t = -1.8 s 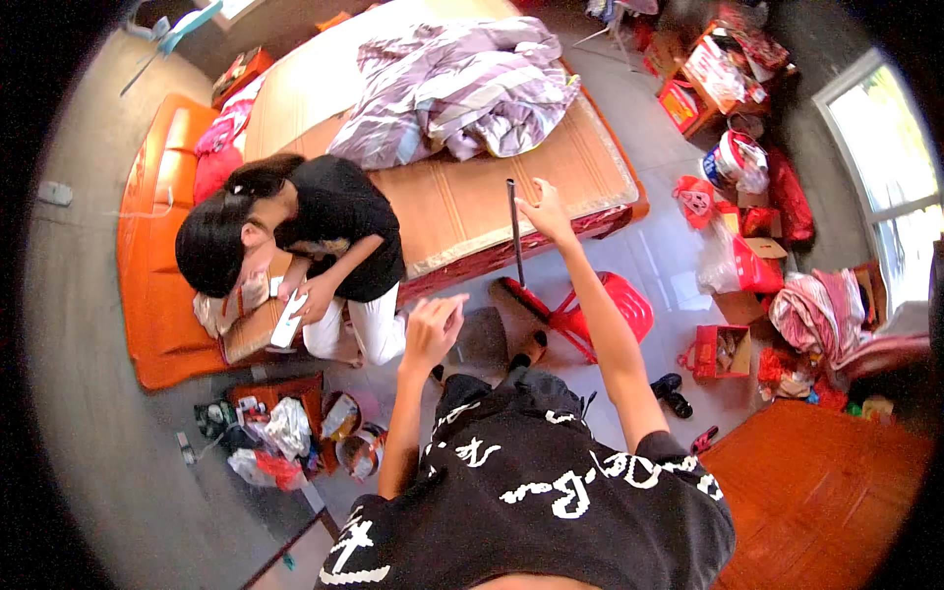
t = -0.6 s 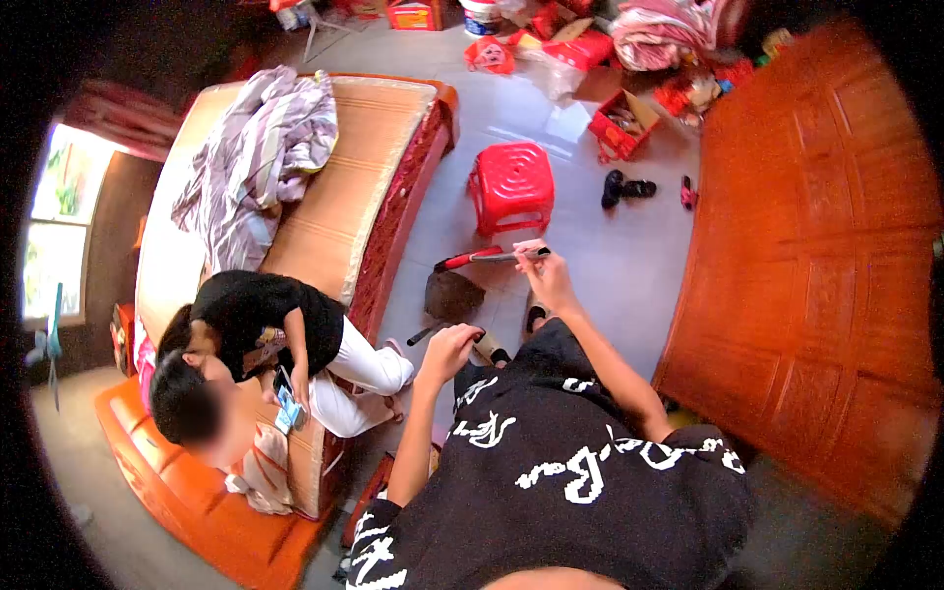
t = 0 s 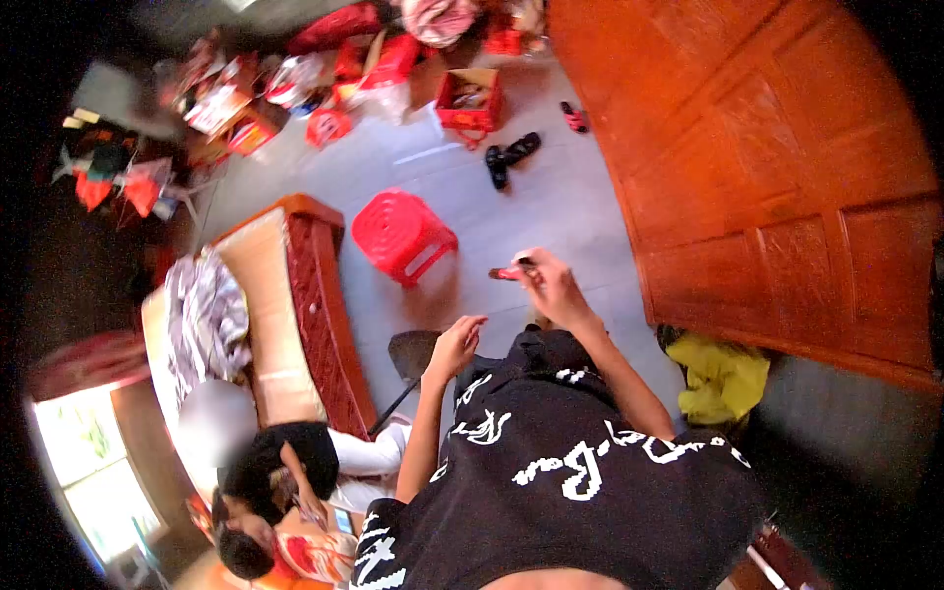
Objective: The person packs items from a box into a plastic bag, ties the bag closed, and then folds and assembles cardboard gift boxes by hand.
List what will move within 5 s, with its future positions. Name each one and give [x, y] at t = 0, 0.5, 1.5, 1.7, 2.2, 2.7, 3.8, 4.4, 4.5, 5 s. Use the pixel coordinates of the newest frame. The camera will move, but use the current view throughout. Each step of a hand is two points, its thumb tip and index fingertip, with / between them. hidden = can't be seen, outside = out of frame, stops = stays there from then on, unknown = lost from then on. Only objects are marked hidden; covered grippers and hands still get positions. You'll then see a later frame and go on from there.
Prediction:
broom with red head and metal handle: [510, 273] [554, 185] [620, 197] [618, 192] [617, 213] stops
left hand: [479, 333]/[484, 320] [543, 222]/[547, 213] [449, 323]/[453, 322] [492, 330]/[494, 330] [486, 320]/[490, 318] [442, 328]/[445, 324] [333, 245]/[339, 243] [340, 267]/[351, 265] [324, 248]/[333, 249] [300, 153]/[306, 156]
right hand: [520, 270]/[523, 265] [531, 168]/[547, 178] [679, 150]/[678, 152] [685, 144]/[685, 149] [623, 218]/[621, 226] [566, 206]/[564, 212] [447, 113]/[447, 120] [423, 114]/[422, 121] [428, 119]/[429, 125] [421, 106]/[422, 112]

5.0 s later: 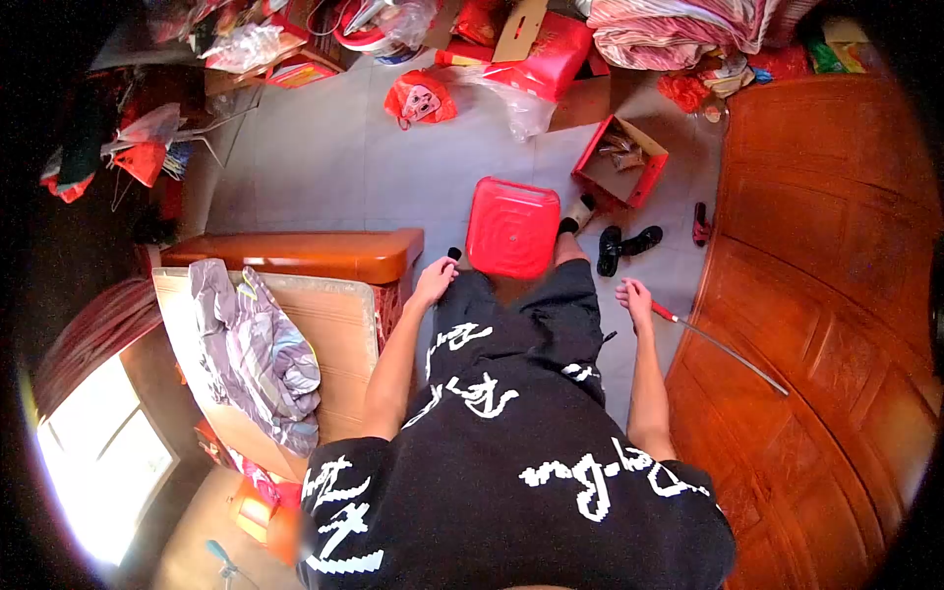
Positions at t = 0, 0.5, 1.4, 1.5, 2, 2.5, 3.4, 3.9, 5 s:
red plastic stool: [513, 227] [513, 227] [509, 225] [508, 222] [507, 227] [516, 191] [508, 243] [534, 175] [511, 203]
red plastic stool: hidden hidden hidden hidden [505, 239] [507, 259] [511, 302] stops
left hand: [451, 265]/[455, 265] [534, 212]/[535, 212] [468, 204]/[470, 215] [464, 203]/[466, 213] [464, 204]/[462, 217] [467, 157]/[476, 169] [452, 227]/[460, 239] [483, 124]/[492, 140] [477, 167]/[479, 182]
right hand: [627, 280]/[621, 278] [601, 198]/[593, 200] [559, 217]/[553, 222] [559, 213]/[552, 217] [560, 229]/[552, 234] [567, 189]/[559, 193] [562, 232]/[550, 237] [602, 184]/[590, 189] [560, 201]/[552, 211]

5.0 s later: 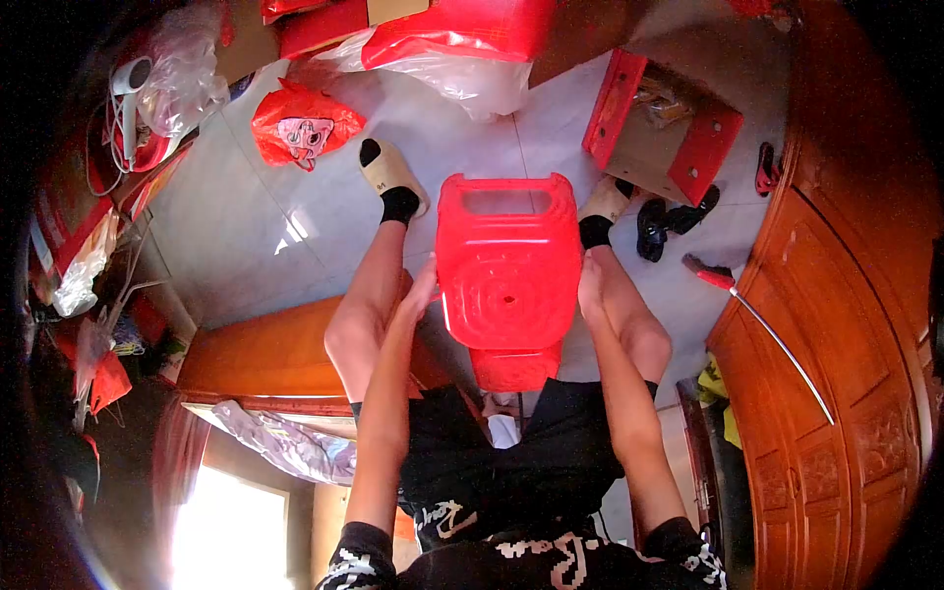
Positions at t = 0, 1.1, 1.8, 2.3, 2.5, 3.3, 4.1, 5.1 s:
red plastic stool: [509, 265] [495, 238] [502, 228] [511, 229] [509, 231] [516, 225] stops
left hand: [435, 251]/[449, 254] [525, 284]/[523, 232] [520, 285]/[525, 233] [520, 292]/[528, 232] [521, 296]/[528, 235] [519, 285]/[553, 223] [522, 286]/[538, 226] [580, 173]/[564, 139]
right hand: [586, 248]/[575, 255] [535, 237]/[543, 222] [535, 245]/[536, 240] [539, 250]/[541, 244] [539, 249]/[540, 244] [619, 178]/[613, 176] [653, 182]/[642, 176] [621, 196]/[607, 186]

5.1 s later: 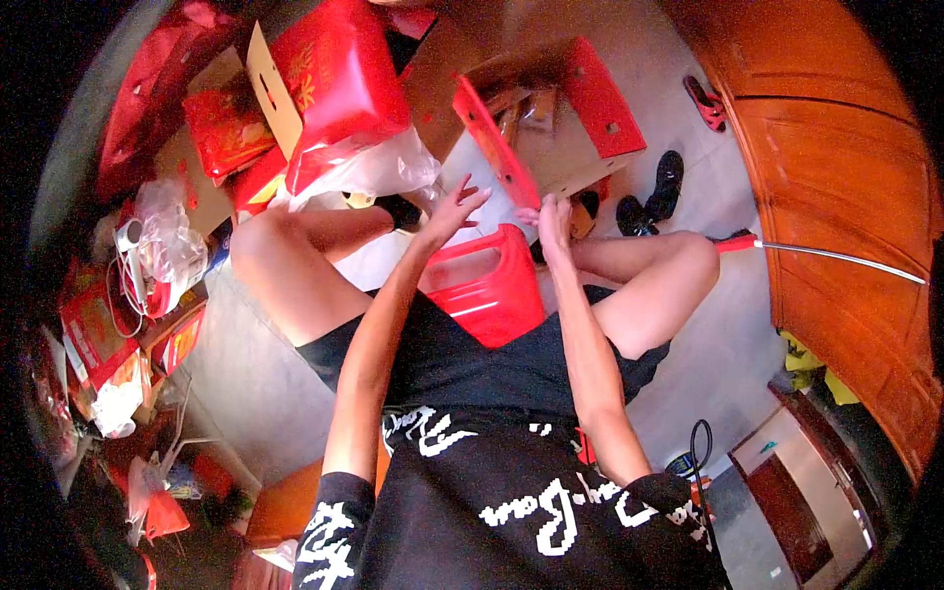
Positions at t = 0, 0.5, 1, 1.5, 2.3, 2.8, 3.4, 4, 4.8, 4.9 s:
open red cardboard gift box: [546, 121] [534, 93] [439, 72] [359, 134] [396, 157] [380, 146] [399, 149] [404, 147] [459, 108] [487, 86]
red box lid with cut-out windows: hidden [609, 149] [609, 149] [609, 149] [593, 148] [589, 150] [550, 184] [590, 135] outside outside
left hand: [486, 191]/[470, 175] [516, 155]/[518, 149] [410, 147]/[421, 145] [298, 257]/[299, 228] [326, 271]/[316, 236] [328, 272]/[321, 232] [334, 273]/[326, 231] [345, 265]/[326, 218] [384, 207]/[347, 166] [412, 162]/[377, 121]
right hand: [549, 194]/[537, 197] [550, 176]/[562, 168] [563, 188]/[565, 182] [522, 212]/[529, 208] [537, 202]/[537, 195] [546, 191]/[557, 173] [518, 241]/[521, 224] [541, 187]/[547, 170] [654, 91]/[664, 83] [651, 73]/[659, 64]

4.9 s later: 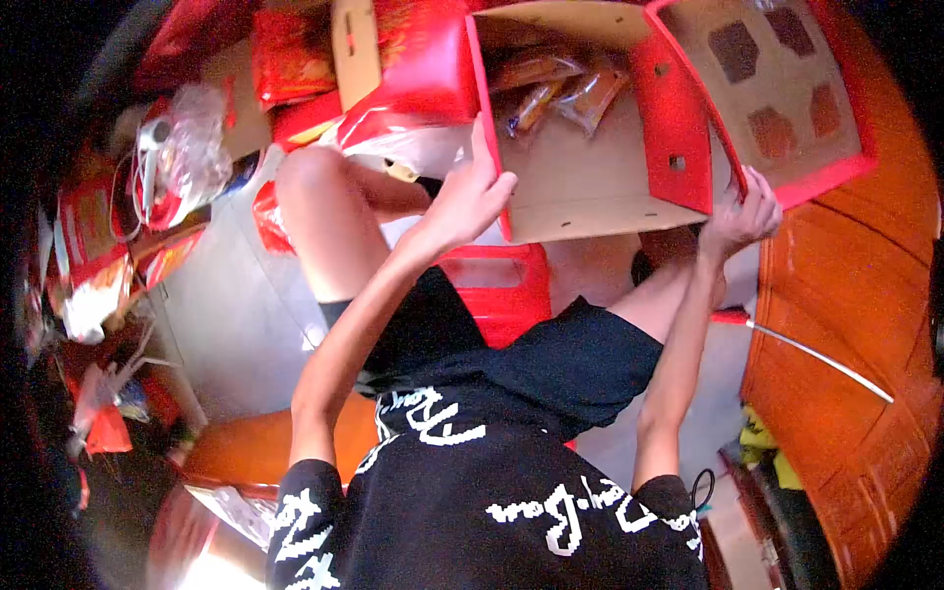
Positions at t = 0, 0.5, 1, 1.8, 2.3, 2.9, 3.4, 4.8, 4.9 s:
open red cardboard gift box: [587, 121] [634, 96] [638, 110] stops
red box lid with cut-out windows: [767, 91] [794, 138] [743, 99] [659, 82] [656, 70] stops
red tote bag with gold characters: [420, 62] [420, 62] [420, 62] [420, 62] [418, 49] [439, 47] [505, 133] [468, 180] [476, 174]
left hand: [506, 171]/[483, 116] [606, 116]/[570, 84] [562, 102]/[574, 74] [361, 103]/[342, 65] [374, 79]/[357, 88] [410, 52]/[402, 33] [454, 192]/[455, 169] [425, 92]/[414, 78] [424, 91]/[415, 76]
right hand: [736, 173]/[746, 169] [764, 182]/[772, 189] [737, 156]/[747, 158] [635, 143]/[662, 128] [503, 201]/[512, 173] [526, 199]/[528, 180] [526, 178]/[542, 167] [471, 256]/[479, 253] [473, 248]/[476, 235]

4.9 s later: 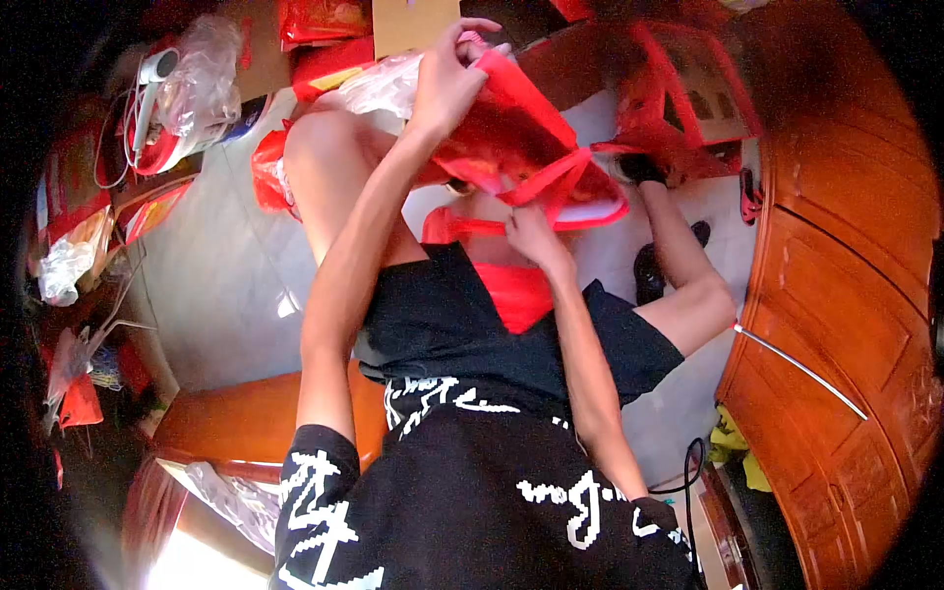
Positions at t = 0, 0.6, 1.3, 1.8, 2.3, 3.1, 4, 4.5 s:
red tote bag with gold characters: [516, 147] [530, 113] [533, 112] [529, 110] [522, 107] [519, 125] stops
left hand: [506, 51]/[496, 34] [503, 136]/[517, 106] [503, 160]/[519, 139] [504, 156]/[527, 140] [510, 158]/[532, 134] [533, 182]/[569, 163] [529, 211]/[520, 201] [547, 167]/[575, 147]
right hand: [503, 222]/[505, 210] [523, 144]/[544, 102] [568, 208]/[569, 195] [591, 161]/[607, 135] [552, 151]/[569, 120] [563, 208]/[560, 189] [573, 154]/[566, 146] [609, 172]/[593, 150]

